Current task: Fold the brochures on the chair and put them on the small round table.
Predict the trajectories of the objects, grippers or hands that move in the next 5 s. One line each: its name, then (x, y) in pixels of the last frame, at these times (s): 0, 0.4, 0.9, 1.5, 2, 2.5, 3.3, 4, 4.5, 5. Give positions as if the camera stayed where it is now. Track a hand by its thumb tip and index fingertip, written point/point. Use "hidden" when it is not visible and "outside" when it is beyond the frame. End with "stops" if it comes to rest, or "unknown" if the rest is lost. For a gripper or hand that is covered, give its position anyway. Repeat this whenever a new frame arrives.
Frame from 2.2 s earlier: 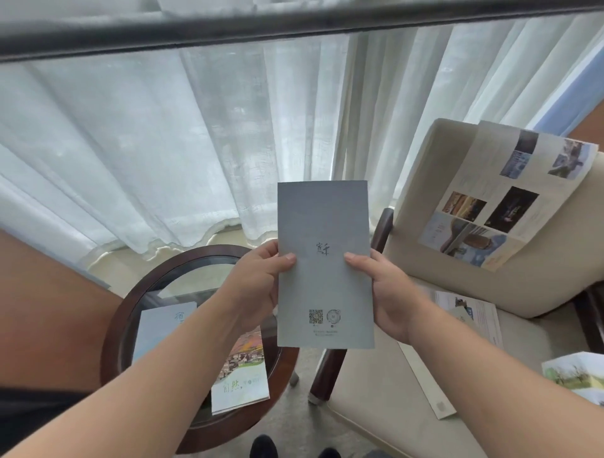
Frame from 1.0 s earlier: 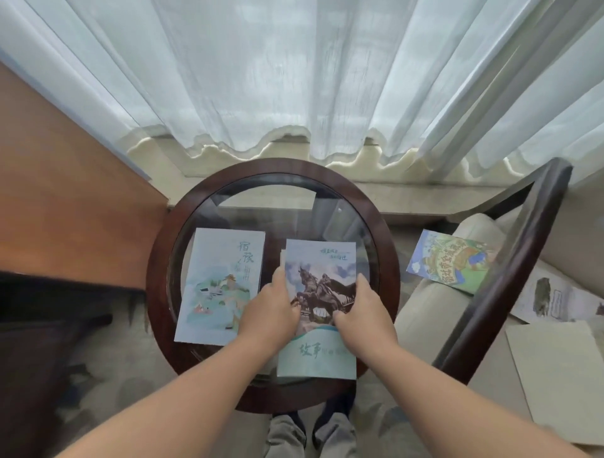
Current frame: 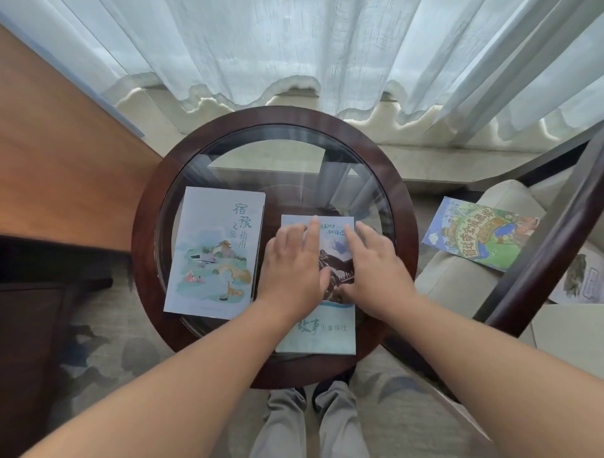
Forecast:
beige brochure with food illustration: (572, 338) (572, 338) (572, 338) (572, 338) (572, 338) (572, 338) (600, 352) outside (310, 253) (217, 249)
left hand: (330, 264)/(311, 214) (338, 312)/(326, 262) (358, 332)/(339, 274) (392, 266)/(381, 222) outside outside outside outside (246, 195)/(261, 202) (171, 208)/(183, 212)
right hand: (336, 284)/(348, 221) (339, 291)/(340, 221) (342, 287)/(342, 220) (399, 279)/(407, 231) outside outside outside outside (389, 222)/(398, 209) (257, 227)/(268, 214)

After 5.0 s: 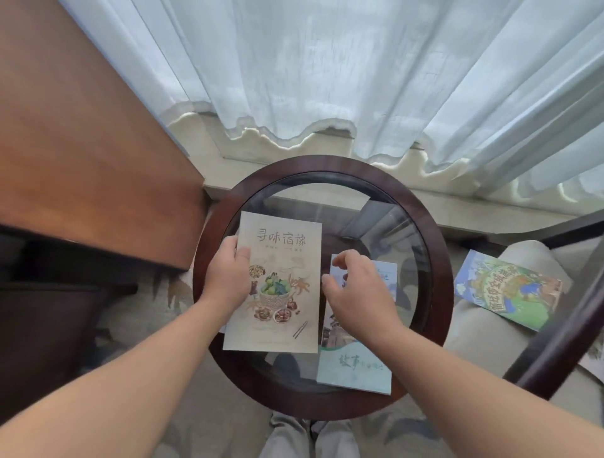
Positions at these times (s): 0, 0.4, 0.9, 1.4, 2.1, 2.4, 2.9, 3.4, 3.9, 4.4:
left hand: (244, 243)/(252, 246) (263, 255)/(242, 242) (267, 260)/(246, 228) (287, 317)/(275, 269) (309, 319)/(302, 284) (439, 324)/(428, 285) outside outside outside outside
right hand: (323, 270)/(331, 258) (295, 292)/(304, 265) (294, 283)/(304, 246) (296, 288)/(303, 228) (314, 286)/(335, 240) (477, 345)/(510, 303) outside outside outside outside

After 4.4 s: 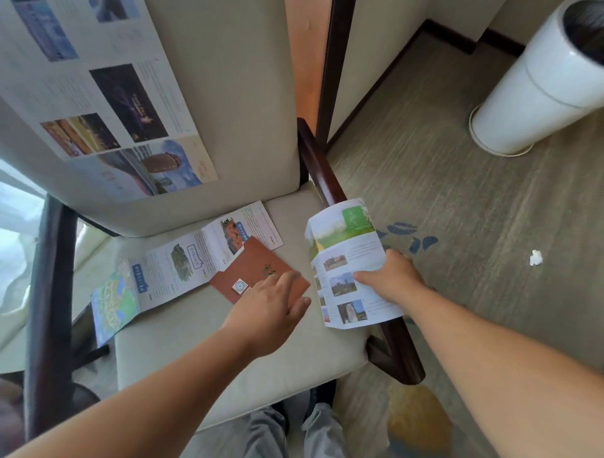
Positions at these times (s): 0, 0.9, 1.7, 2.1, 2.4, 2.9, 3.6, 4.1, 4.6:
photo brochure with blossom cover: (349, 266) (323, 261) (277, 301) (272, 293) (276, 288) (249, 305) (258, 281) (251, 285) (82, 380)
left hand: (307, 293)/(299, 271) (288, 240)/(298, 229) (230, 253)/(251, 237) (210, 256)/(226, 246) (202, 267)/(212, 256) (234, 255)/(249, 248) (237, 258)/(235, 244) (208, 277)/(197, 236) (33, 395)/(36, 362)
right hand: (353, 274)/(376, 260) (358, 225)/(390, 209) (349, 229)/(304, 254) (326, 242)/(301, 247) (350, 227)/(335, 251) (233, 288)/(231, 256) (279, 245)/(264, 234) (274, 255)/(260, 243) (113, 334)/(106, 330)

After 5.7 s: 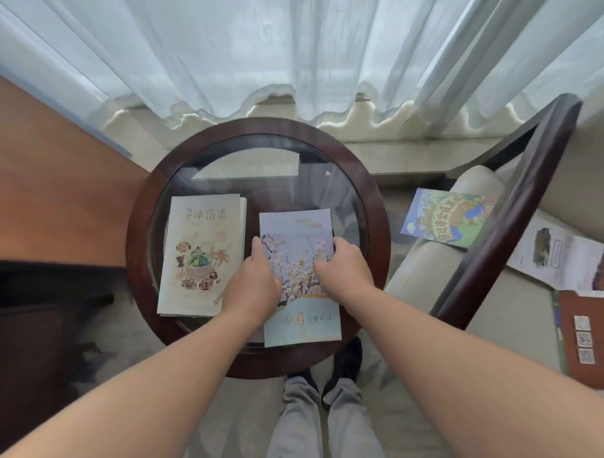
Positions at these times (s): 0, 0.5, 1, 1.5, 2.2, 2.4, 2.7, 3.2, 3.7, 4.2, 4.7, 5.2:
photo brochure with blossom cover: (299, 278) (299, 276) (300, 275) (299, 266) stops
brown paper sleeve with cartoon front: (582, 337) (582, 337) (582, 337) (582, 337) (582, 337) (582, 337) (582, 337) (582, 337) (588, 340) (573, 362) (561, 373) (561, 373)
accordion brochure with cartoon cover: (519, 238) (519, 238) (519, 238) (519, 238) (519, 238) (519, 238) (519, 238) (519, 238) (519, 238) (519, 238) (519, 238) (524, 249)
left hand: (270, 272)/(253, 232) (274, 272)/(257, 232) (299, 261)/(286, 219) (323, 312)/(305, 269) (344, 327)/(316, 271) (349, 309)/(328, 265) (468, 281)/(462, 239) outside (585, 319)/(576, 282) (556, 327)/(546, 324) (514, 266)/(510, 253) (473, 255)/(506, 226)
right hand: (324, 259)/(321, 254) (323, 259)/(322, 252) (316, 279)/(317, 222) (318, 284)/(318, 224) (323, 272)/(323, 225) (353, 287)/(357, 241) (516, 322)/(524, 279) outside (578, 352)/outside (580, 351)/(597, 341) (563, 316)/(574, 301) (550, 283)/(561, 268)

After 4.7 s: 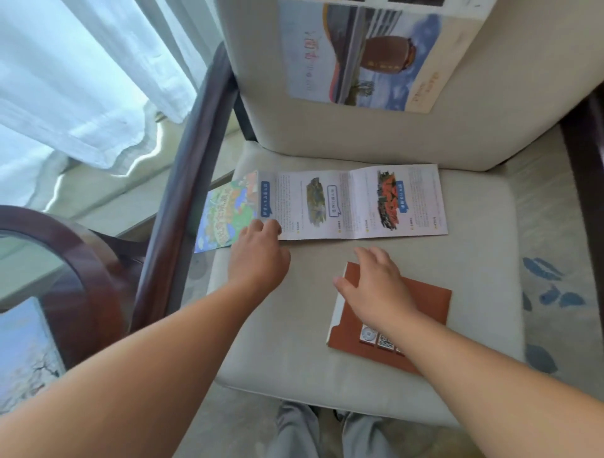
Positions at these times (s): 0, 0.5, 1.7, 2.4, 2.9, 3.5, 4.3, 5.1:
brown paper sleeve with cartoon front: (389, 319) (389, 319) (389, 319) (389, 319) (389, 319) (389, 319) (378, 328) (361, 300)
accordion brochure with cartoon cover: (319, 205) (319, 206) (351, 228) (338, 218) (338, 216) (343, 215) (348, 216) (348, 216)
left hand: (279, 243)/(275, 229) (256, 244)/(271, 198) (334, 245)/(330, 213) (371, 225)/(360, 189) (383, 220)/(363, 182) (329, 220)/(310, 187) (347, 292)/(337, 276) (401, 285)/(389, 285)
right hand: (335, 274)/(356, 245) (317, 243)/(334, 217) (378, 244)/(393, 202) (362, 250)/(368, 193) (362, 250)/(370, 192) (364, 229)/(371, 194) (378, 304)/(389, 277) (376, 258)/(362, 248)

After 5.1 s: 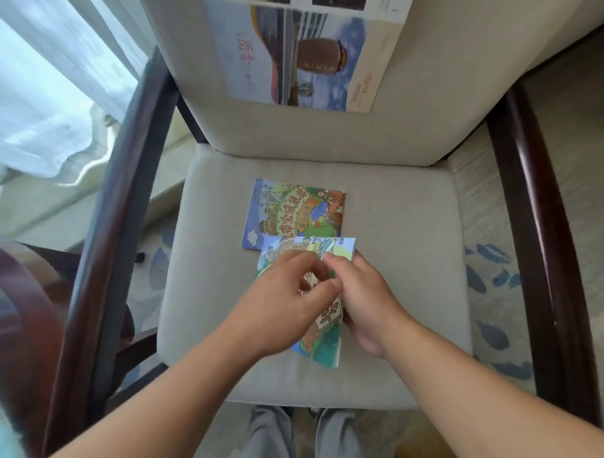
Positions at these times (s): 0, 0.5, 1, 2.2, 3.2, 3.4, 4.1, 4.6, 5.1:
brown paper sleeve with cartoon front: (307, 297) (300, 301) (293, 304) (284, 274) (300, 269) (299, 263) (315, 253) (329, 252) (317, 271)
accordion brochure with cartoon cover: (294, 214) (294, 219) (275, 208) (391, 264) (353, 279) (351, 275) (316, 291) hidden hidden
left hand: (338, 281)/(331, 281) (298, 318)/(298, 270) (298, 319)/(297, 275) (307, 301)/(313, 282) (319, 288)/(317, 279) (279, 256)/(254, 235) (282, 237)/(272, 206) (283, 246)/(281, 229) (288, 263)/(286, 220)
right hand: (319, 256)/(305, 247) (322, 226)/(346, 231) (293, 225)/(329, 221) (409, 282)/(416, 264) (354, 291)/(350, 276) (356, 279)/(353, 272) (360, 268)/(365, 262) (360, 254)/(366, 249) (337, 292)/(350, 235)

